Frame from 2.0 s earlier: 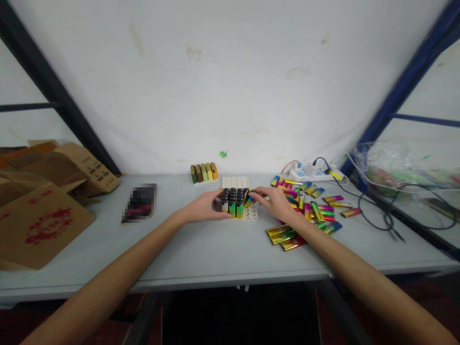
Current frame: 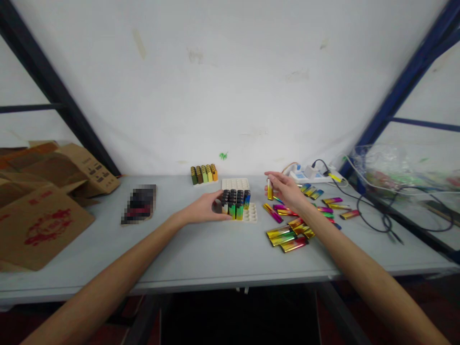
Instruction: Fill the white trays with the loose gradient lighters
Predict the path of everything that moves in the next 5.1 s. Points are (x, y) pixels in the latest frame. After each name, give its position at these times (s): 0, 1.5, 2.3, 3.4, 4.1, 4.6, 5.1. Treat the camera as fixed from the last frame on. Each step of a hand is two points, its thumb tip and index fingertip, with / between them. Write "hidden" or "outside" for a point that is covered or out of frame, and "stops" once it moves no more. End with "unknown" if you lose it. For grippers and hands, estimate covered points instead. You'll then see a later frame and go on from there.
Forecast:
silver-gold gradient lighter: (270, 190) (265, 195) (251, 205) (247, 204) stops
right hand: (269, 178)/(265, 175) (261, 187)/(265, 198) (248, 200)/(256, 199) (253, 197)/(259, 200) (261, 196)/(261, 199) (259, 191)/(260, 191) (261, 186)/(263, 196)

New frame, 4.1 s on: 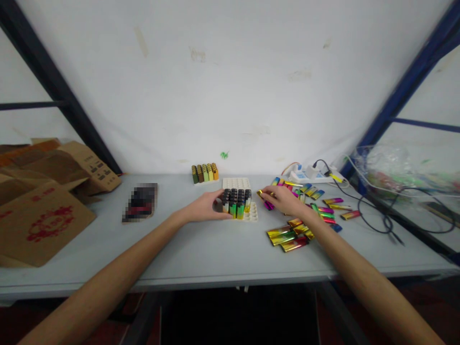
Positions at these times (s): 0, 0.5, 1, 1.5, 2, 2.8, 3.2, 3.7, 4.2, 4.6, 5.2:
magenta-gold gradient lighter: (266, 194) (268, 189) (267, 190) (269, 194) (265, 194) (253, 203) (251, 206) stops
magenta-gold gradient lighter: (270, 205) (270, 205) (270, 205) (270, 205) hidden hidden hidden hidden (272, 199) (270, 193) (269, 195)
right hand: (262, 195)/(262, 199) (260, 190)/(261, 190) (262, 185)/(264, 195) (264, 185)/(272, 197) (261, 181)/(260, 197) (249, 199)/(256, 207) (248, 201)/(254, 209) (244, 208)/(255, 215) (266, 201)/(269, 197) (265, 184)/(263, 185) (264, 187)/(271, 198)

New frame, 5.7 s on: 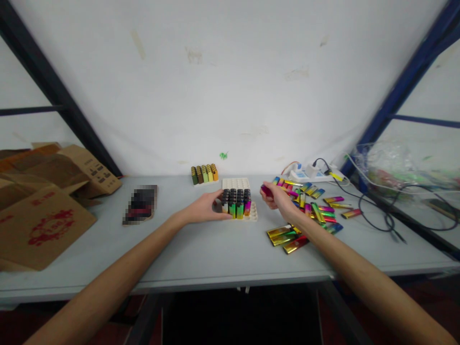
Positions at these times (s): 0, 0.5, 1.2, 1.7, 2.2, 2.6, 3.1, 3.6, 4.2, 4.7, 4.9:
magenta-gold gradient lighter: (267, 193) (261, 201) (250, 209) stops
blue-gold gradient lighter: (275, 181) (275, 181) (275, 181) (275, 181) (273, 186) (272, 189) (264, 191) (269, 182) (271, 190) (265, 188) (260, 194)
right hand: (262, 183)/(266, 197) (253, 194)/(254, 200) (251, 208)/(253, 205) (248, 208)/(254, 211) unknown

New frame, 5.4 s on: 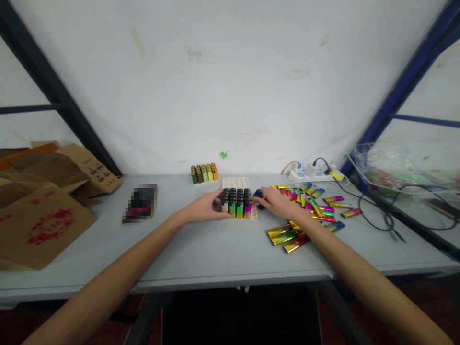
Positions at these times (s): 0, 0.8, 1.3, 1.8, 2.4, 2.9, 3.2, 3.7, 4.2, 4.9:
blue-gold gradient lighter: (262, 206) (263, 203) (265, 186) (270, 190) (261, 194) (252, 199) stops
magenta-gold gradient lighter: hidden hidden hidden hidden hidden (279, 188) (279, 188) (275, 190) (272, 191) (266, 188)
right hand: (253, 199)/(257, 202) (263, 206)/(259, 205) (260, 189)/(258, 187) (259, 187)/(267, 198) (256, 188)/(259, 196) (252, 199)/(256, 202) (250, 202)/(254, 202) (257, 196)/(262, 200) (272, 194)/(273, 191) (266, 188)/(268, 191)

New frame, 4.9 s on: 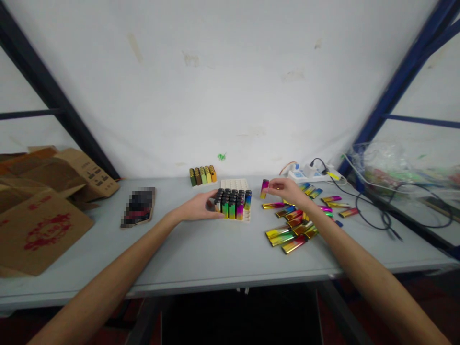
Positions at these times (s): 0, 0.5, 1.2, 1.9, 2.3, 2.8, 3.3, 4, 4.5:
magenta-gold gradient lighter: (264, 189) (262, 187) (274, 186) (264, 193) (255, 199) (248, 203) stops
silver-gold gradient lighter: hidden hidden hidden hidden hidden (283, 188) (283, 188) (283, 187) (276, 180)
right hand: (264, 190)/(266, 192) (261, 187)/(259, 186) (264, 181)/(276, 194) (259, 185)/(263, 194) (253, 198)/(261, 205) (246, 208)/(251, 208) (247, 211)/(253, 212) (284, 190)/(280, 189) (273, 179)/(273, 177)

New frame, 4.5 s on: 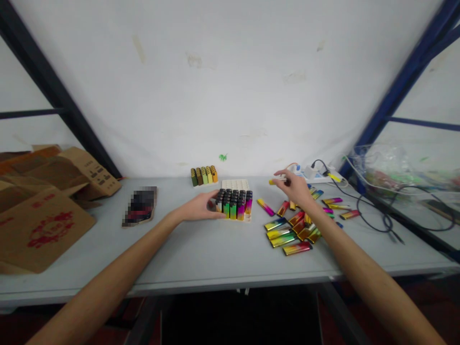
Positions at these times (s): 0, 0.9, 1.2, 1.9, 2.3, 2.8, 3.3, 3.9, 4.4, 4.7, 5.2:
silver-gold gradient lighter: (277, 181) (265, 192) (265, 193) (258, 205) (250, 209) stops
blue-gold gradient lighter: (275, 224) (275, 224) (275, 224) (275, 224) (275, 224) (275, 224) (275, 224) (275, 224) (267, 212) (264, 198) (261, 189)
right hand: (274, 180)/(274, 177) (262, 183)/(267, 197) (262, 185)/(267, 198) (254, 194)/(259, 201) (247, 204)/(256, 209) (244, 209)/(257, 212) (275, 193)/(279, 194) (282, 210)/(282, 204) (273, 217)/(272, 213) (265, 200)/(264, 197) (259, 191)/(259, 194)

